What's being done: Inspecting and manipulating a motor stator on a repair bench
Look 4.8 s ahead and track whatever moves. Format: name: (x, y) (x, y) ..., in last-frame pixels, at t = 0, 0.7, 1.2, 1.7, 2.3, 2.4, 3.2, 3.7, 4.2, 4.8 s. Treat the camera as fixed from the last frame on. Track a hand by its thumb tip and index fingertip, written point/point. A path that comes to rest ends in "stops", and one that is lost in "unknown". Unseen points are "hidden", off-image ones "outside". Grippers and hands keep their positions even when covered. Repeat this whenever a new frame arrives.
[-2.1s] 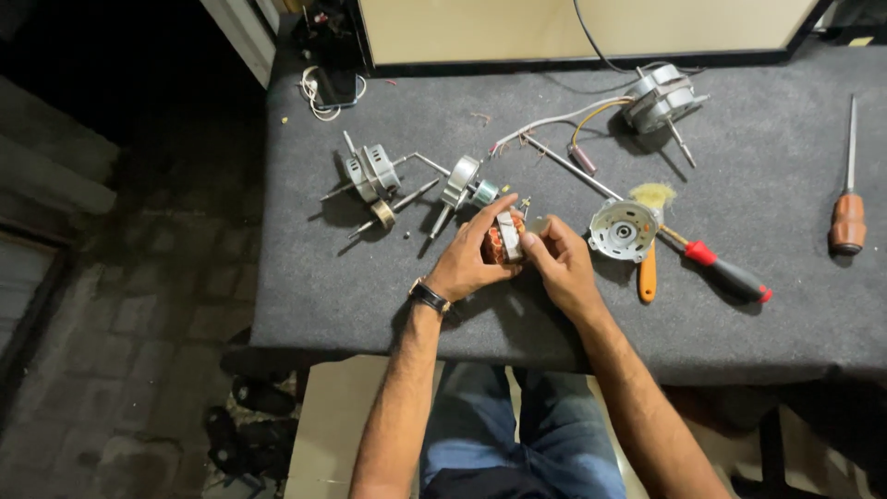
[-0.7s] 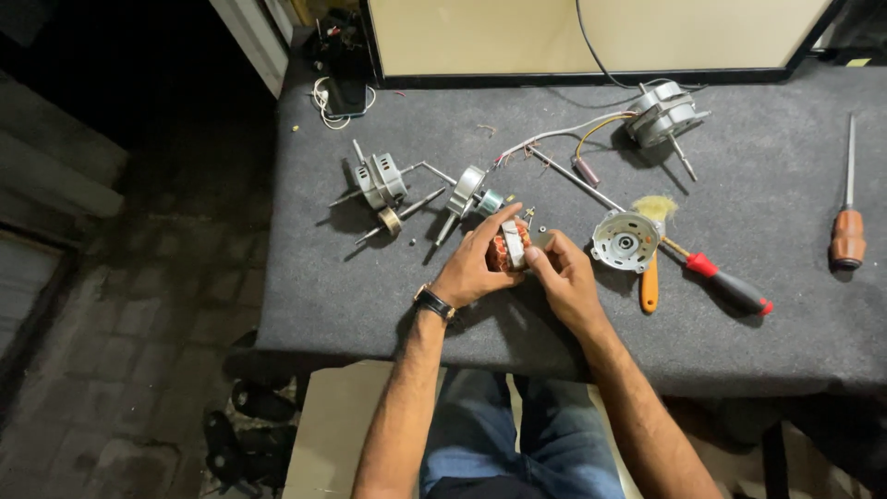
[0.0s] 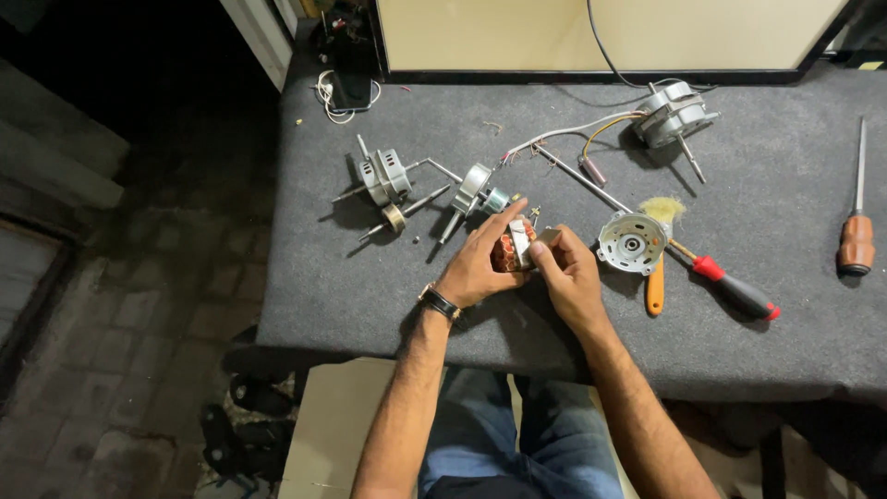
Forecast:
left hand: (529, 281)/(525, 198) (530, 282)/(525, 196) (532, 280)/(521, 192) (529, 280)/(518, 218) (536, 281)/(532, 216) stops
right hand: (534, 243)/(538, 255) (533, 243)/(541, 257) (536, 254)/(547, 266) (540, 242)/(548, 252) (545, 241)/(549, 254) (545, 243)/(549, 257) (546, 245)/(557, 263) (545, 241)/(554, 259) (550, 252)/(555, 268) (543, 247)/(550, 262)

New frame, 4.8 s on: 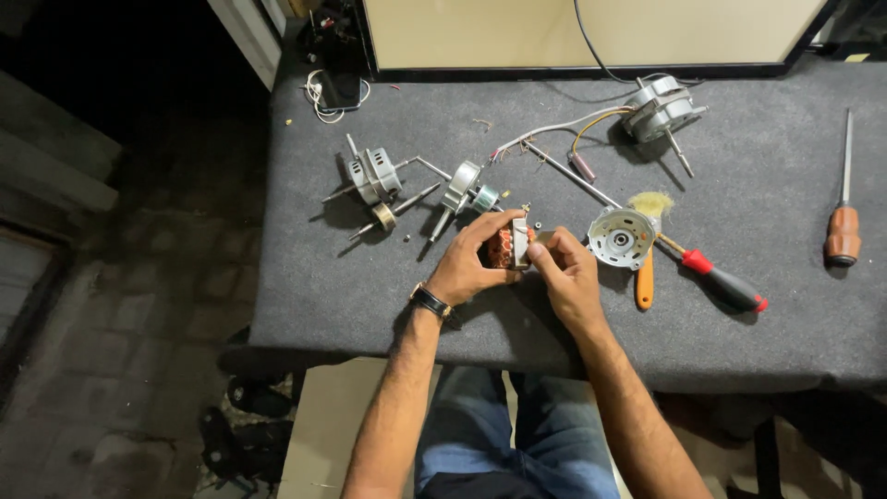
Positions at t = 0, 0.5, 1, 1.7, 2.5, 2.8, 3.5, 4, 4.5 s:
small piece of sandpaper: (543, 238) (543, 243) (542, 252) (567, 242) hidden hidden hidden (569, 239) (564, 254)
left hand: (528, 282)/(526, 212) (526, 280)/(526, 214) (525, 279)/(524, 213) (519, 277)/(510, 211) (506, 233)/(507, 221) (505, 221)/(501, 223) (430, 243)/(427, 248) (390, 248)/(398, 255) (400, 256)/(404, 270)
right hand: (533, 244)/(540, 259) (530, 248)/(539, 265) (527, 255)/(540, 272) (559, 246)/(559, 260) (532, 262)/(528, 270) (518, 272)/(516, 277) (519, 270)/(520, 280) (555, 241)/(553, 246) (549, 260)/(546, 262)

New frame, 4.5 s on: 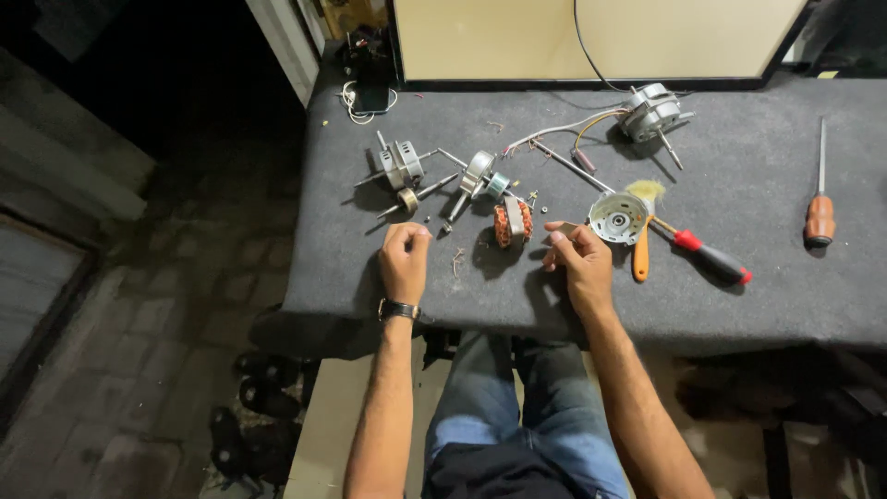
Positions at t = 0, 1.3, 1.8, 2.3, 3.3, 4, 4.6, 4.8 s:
copper-wound motor stator: (513, 222) (513, 222) (513, 222) (533, 218) (539, 182) stops
small piece of sandpaper: (568, 229) hidden hidden (574, 165) (563, 149) stops
left hand: (423, 229)/(426, 242) (482, 446)/(468, 450) (512, 332)/(475, 329) (546, 245)/(523, 188) (553, 207)/(547, 158) stops
right hand: (555, 234)/(552, 237) (594, 439)/(603, 460) (550, 196)/(550, 206) (566, 168)/(566, 176) (555, 156)/(560, 164) stops

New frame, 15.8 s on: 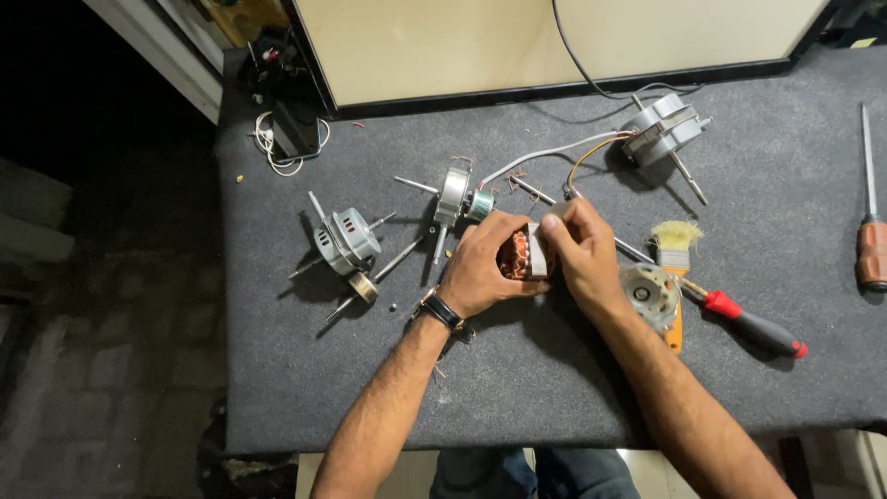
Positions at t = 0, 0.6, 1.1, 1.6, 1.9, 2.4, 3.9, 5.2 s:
small piece of sandpaper: (559, 211) (559, 210) (559, 218) (558, 211) (556, 216) (557, 209) (595, 201) (586, 199)
right hand: (546, 219)/(552, 234) (548, 217)/(552, 233) (548, 220)/(555, 237) (549, 217)/(554, 233) (543, 219)/(550, 236) (547, 216)/(552, 233) (582, 205)/(579, 220) (569, 205)/(566, 218)

